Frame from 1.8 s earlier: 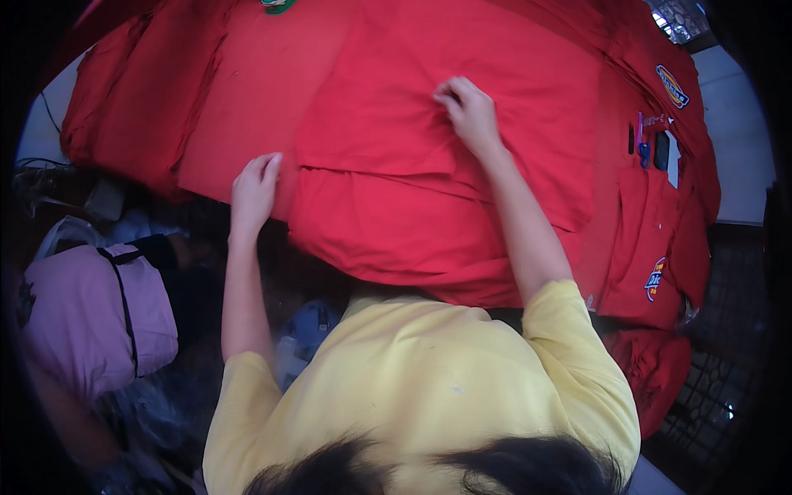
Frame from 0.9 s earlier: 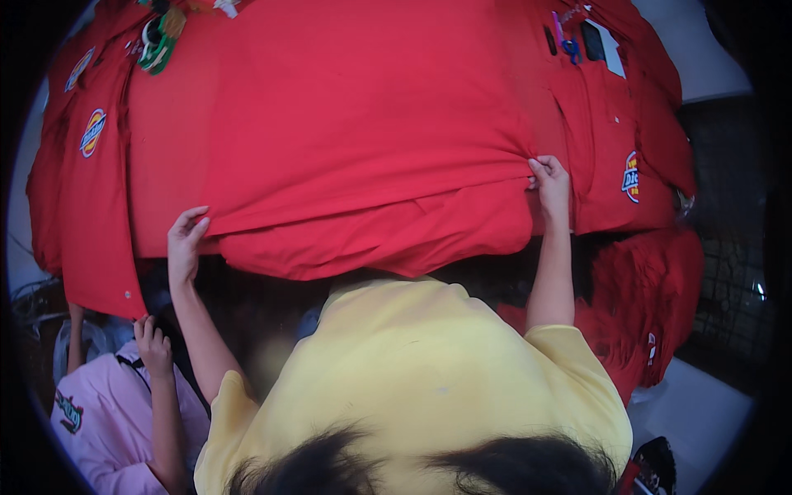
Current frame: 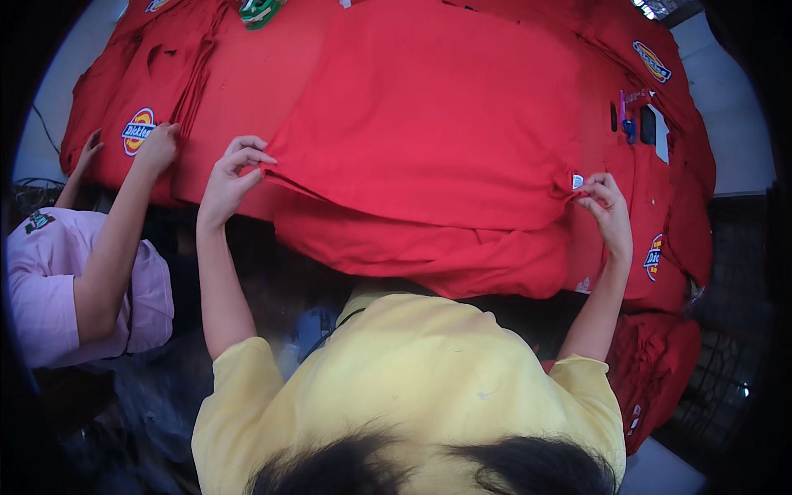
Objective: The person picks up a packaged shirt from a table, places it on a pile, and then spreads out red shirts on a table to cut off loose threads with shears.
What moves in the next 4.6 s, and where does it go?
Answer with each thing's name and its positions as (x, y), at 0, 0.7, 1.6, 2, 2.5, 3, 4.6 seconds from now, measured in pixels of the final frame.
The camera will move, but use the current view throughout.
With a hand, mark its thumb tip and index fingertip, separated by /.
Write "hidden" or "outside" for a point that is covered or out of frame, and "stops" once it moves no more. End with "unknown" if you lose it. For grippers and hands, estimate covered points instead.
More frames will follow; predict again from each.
red sleeveless shirt: (427, 118) (434, 91) (459, 100) (462, 100) (469, 103) (472, 88) (443, 78)
blue-handled scissors: (629, 126) (629, 126) (629, 126) (629, 126) (629, 126) (629, 126) (493, 189)
left hand: (262, 164)/(268, 153) (268, 115)/(274, 125) (263, 115)/(272, 125) (262, 114)/(267, 120) (429, 125)/(428, 116) (556, 107)/(543, 101) (458, 133)/(464, 117)
right hand: (588, 198)/(582, 186) (586, 154)/(580, 164) (593, 163)/(578, 162) (590, 160)/(577, 163) (585, 159)/(575, 164) (587, 138)/(583, 138) (494, 227)/(510, 188)

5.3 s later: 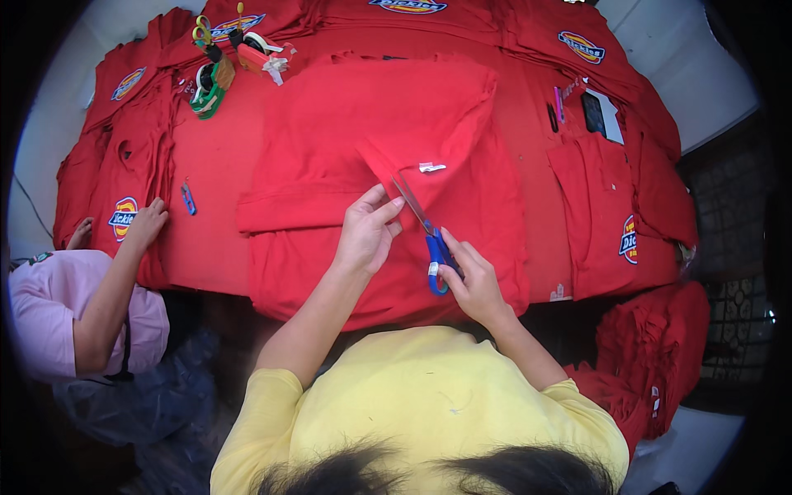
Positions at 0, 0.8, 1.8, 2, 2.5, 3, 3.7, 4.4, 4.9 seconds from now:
red sleeveless shirt: (365, 142) (383, 136) (404, 165) (426, 170) (415, 228) (384, 241) (359, 333) (392, 305) (343, 347)
blue-handled scissors: (433, 238) (472, 233) (514, 115) (533, 110) (535, 127) stops
left hand: (398, 198)/(403, 181) (408, 193)/(411, 179) (302, 243)/(300, 236) (307, 249)/(305, 245) (171, 294)/(178, 279) (283, 207)/(284, 181) (278, 241)/(277, 224) (149, 236)/(153, 227) (38, 197)/(77, 147)
right hand: (440, 268)/(446, 230) (483, 250)/(473, 223) (518, 125)/(524, 117) (530, 119)/(535, 118) (421, 174)/(409, 148) (442, 299)/(419, 281) (418, 357)/(415, 352) (723, 339)/(714, 318) (469, 325)/(473, 306)

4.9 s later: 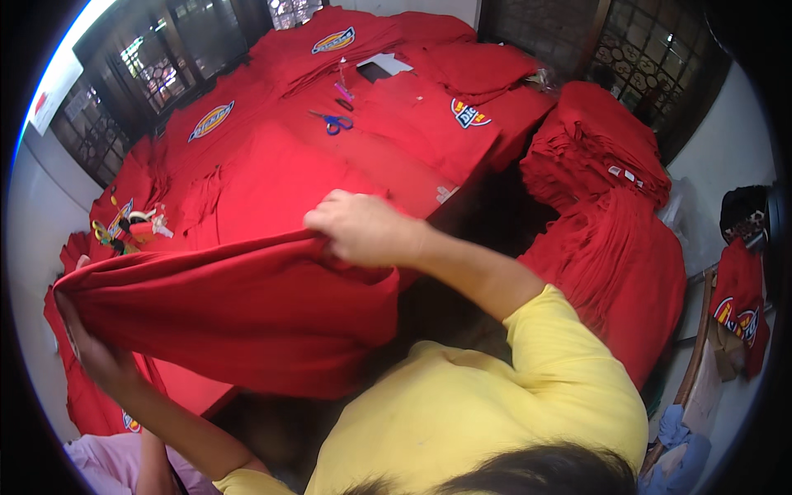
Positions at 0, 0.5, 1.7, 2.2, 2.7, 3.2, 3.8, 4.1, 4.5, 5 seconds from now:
red sleeveless shirt: (254, 309) (302, 285) (457, 164) (447, 122) stops
red sleeveless shirt: (278, 192) (278, 192) (278, 192) (278, 192) (180, 148) (166, 129) (176, 147) (258, 217) (272, 242) (273, 232)
left hand: (57, 298)/(72, 269) (289, 297)/(182, 234) (409, 238)/(401, 212) (225, 231)/(218, 224) (191, 179)/(187, 185) (167, 171)/(170, 172) (139, 163)/(141, 161) (216, 288)/(217, 282) (236, 299)/(236, 295) (274, 261)/(266, 241)
right hand: (331, 245)/(316, 230) (234, 227)/(222, 200) (443, 111)/(460, 97) (297, 149)/(292, 150) (268, 127)/(273, 125) (265, 97)/(268, 97) (260, 72)/(255, 70) (342, 175)/(330, 175) (358, 200)/(343, 199) (326, 213)/(304, 210)

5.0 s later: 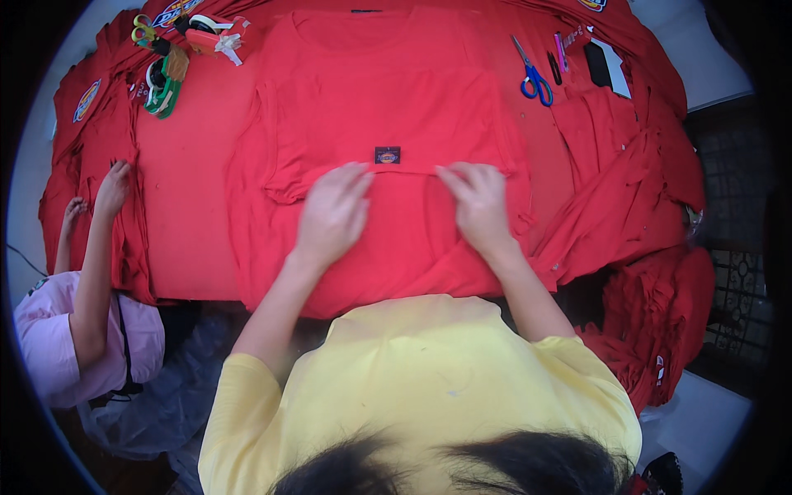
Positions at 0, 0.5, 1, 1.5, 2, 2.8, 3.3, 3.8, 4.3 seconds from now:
red sleeveless shirt: (390, 179) (400, 184) (389, 183) (355, 158) (331, 142) (380, 163) (380, 171) (370, 177) (398, 168)
left hand: (363, 204)/(370, 176) (398, 214)/(389, 175) (275, 203)/(281, 182) (244, 138)/(230, 133) (247, 144)/(243, 141) (311, 231)/(318, 217) (310, 202)/(314, 186) (330, 184)/(335, 163) (448, 106)/(451, 90)
right hand: (462, 194)/(442, 171) (448, 200)/(434, 170) (498, 195)/(486, 173) (364, 16)/(354, 12) (298, 11)/(304, 7) (498, 104)/(471, 95) (490, 108)/(481, 100) (410, 144)/(385, 120) (530, 145)/(529, 136)

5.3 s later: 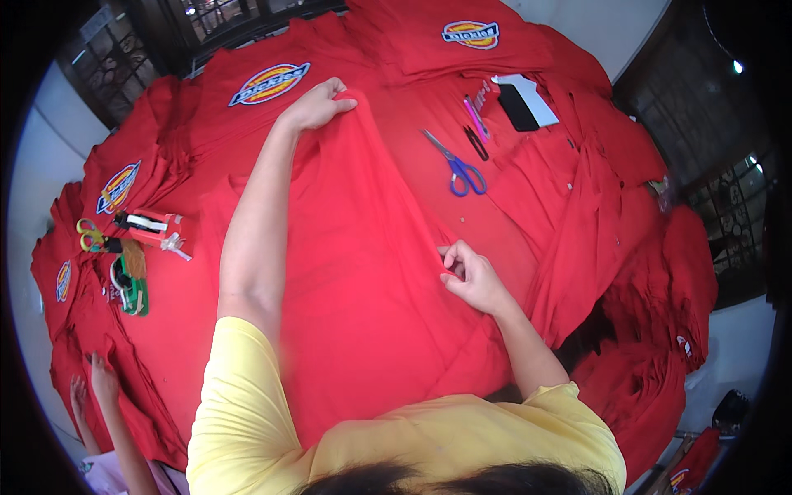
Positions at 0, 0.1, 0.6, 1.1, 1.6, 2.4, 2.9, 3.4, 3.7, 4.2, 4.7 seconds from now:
red sleeveless shirt: (365, 285) (362, 282) (367, 289) (360, 305) (355, 306) (356, 316) (347, 329) (339, 288) (339, 291) (314, 309) (303, 266)
left hand: (354, 104)/(347, 99) (351, 93)/(351, 87) (300, 86)/(313, 77) (248, 150)/(259, 137) (244, 210)/(240, 204) (219, 255)/(206, 251) (106, 272)/(116, 257) (254, 388)/(233, 386) (245, 406)/(242, 410) (246, 415)/(250, 411) (226, 381)/(230, 383)
right hand: (443, 273)/(450, 263) (442, 261)/(441, 252) (477, 238)/(474, 227) (456, 275)/(454, 258) (406, 347)/(387, 332) (401, 343)/(400, 335) (498, 98)/(487, 96) (491, 267)/(493, 259) (494, 264)/(495, 257) (512, 258)/(497, 244) (483, 211)/(484, 216)

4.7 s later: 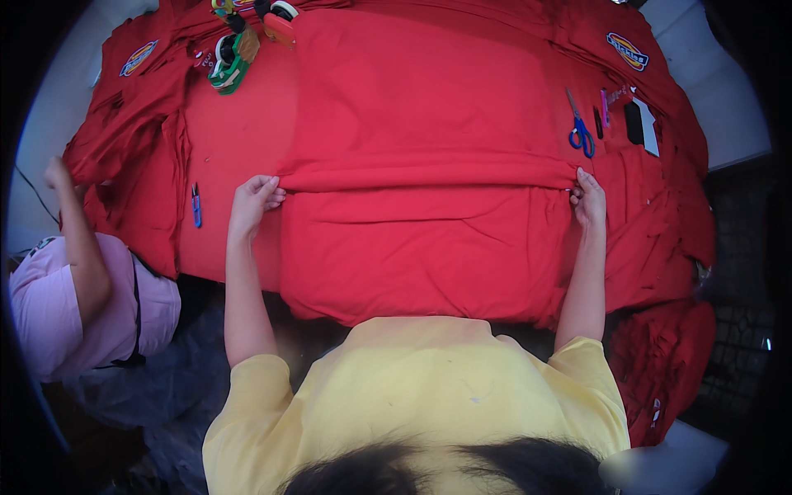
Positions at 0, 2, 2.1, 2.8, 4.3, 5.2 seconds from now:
red sleeveless shirt: (427, 111) (465, 120) (461, 116) (469, 183) (370, 412) (648, 405)
left hand: (275, 178)/(277, 184) (382, 130)/(376, 133) (403, 149)/(397, 148) (446, 192)/(450, 173) (265, 393)/(296, 397) (426, 373)/(434, 343)
right hand: (581, 170)/(579, 174) (458, 230)/(453, 213) (445, 225)/(439, 206) (486, 203)/(482, 187) (487, 382)/(478, 380) unknown

